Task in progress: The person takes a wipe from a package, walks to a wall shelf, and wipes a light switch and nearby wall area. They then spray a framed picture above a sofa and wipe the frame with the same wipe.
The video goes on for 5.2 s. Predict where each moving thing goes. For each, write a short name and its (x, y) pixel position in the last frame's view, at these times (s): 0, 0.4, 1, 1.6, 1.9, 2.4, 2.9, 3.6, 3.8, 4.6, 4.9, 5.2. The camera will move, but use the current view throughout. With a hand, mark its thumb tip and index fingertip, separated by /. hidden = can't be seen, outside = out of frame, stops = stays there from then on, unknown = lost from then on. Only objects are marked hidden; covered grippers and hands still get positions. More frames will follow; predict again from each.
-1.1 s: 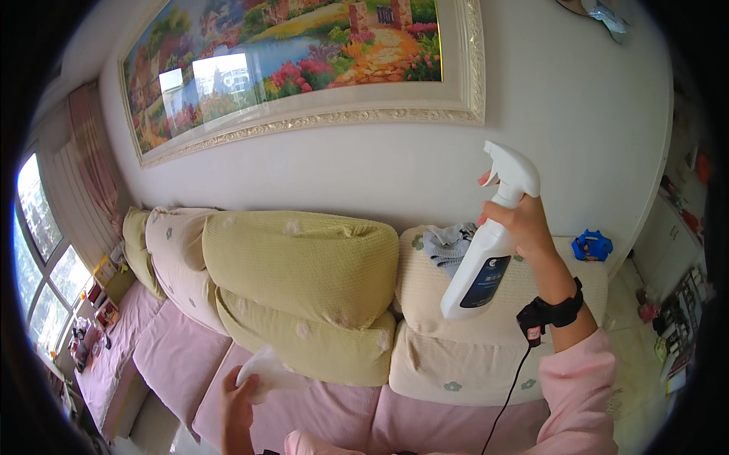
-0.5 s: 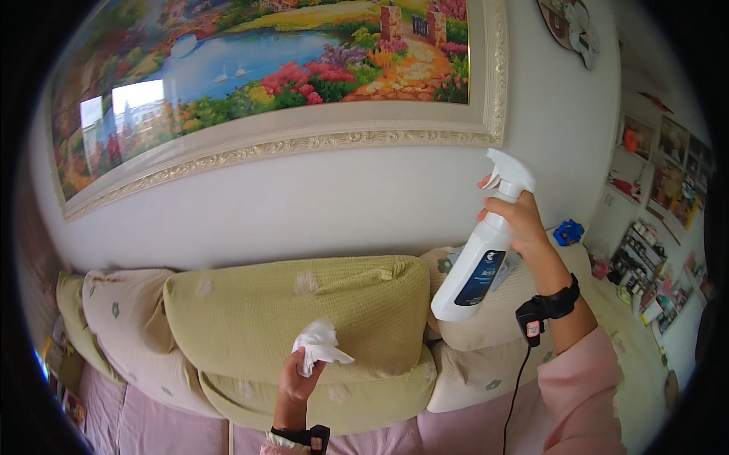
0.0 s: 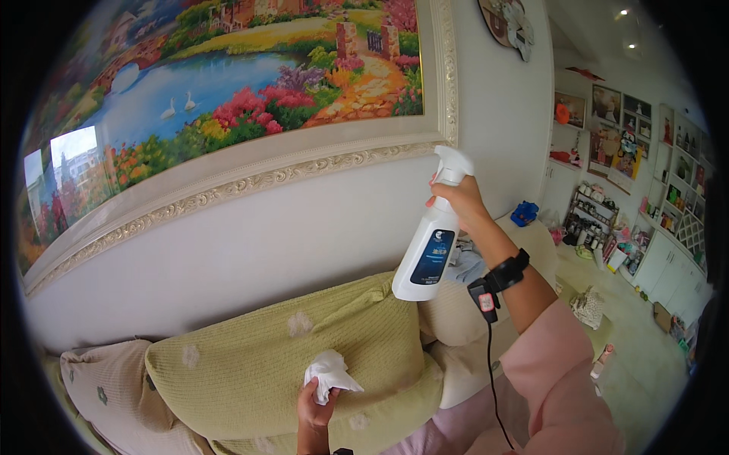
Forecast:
white spray bottle with blue label: (434, 231) (446, 210) (437, 210) (310, 235) (256, 240) (459, 254) (550, 345) (508, 372) (503, 375) (517, 345) hidden hidden
white wipe: (329, 374) (329, 374) (332, 371) (339, 367) (339, 366) (332, 372) (286, 381) (316, 378) (357, 369) (426, 328) (456, 307) (441, 276)
left hand: (312, 378)/(319, 364) (313, 378)/(318, 366) (316, 377)/(320, 365) (325, 374)/(327, 362) (326, 374)/(327, 362) (312, 379)/(316, 368) (269, 389)/(278, 378) (307, 384)/(311, 371) (346, 373)/(349, 362) (419, 339)/(416, 329) (452, 315)/(444, 306) (445, 289)/(434, 281)
right hand: (432, 189)/(434, 181) (447, 168)/(449, 164) (419, 177)/(420, 163) (265, 211)/(270, 198) (211, 216)/(216, 205) (444, 231)/(437, 201) (545, 335)/(552, 320) (504, 370)/(511, 358) (499, 376)/(509, 364) (516, 369)/(508, 360) (467, 318)/(463, 286) (450, 283)/(442, 260)

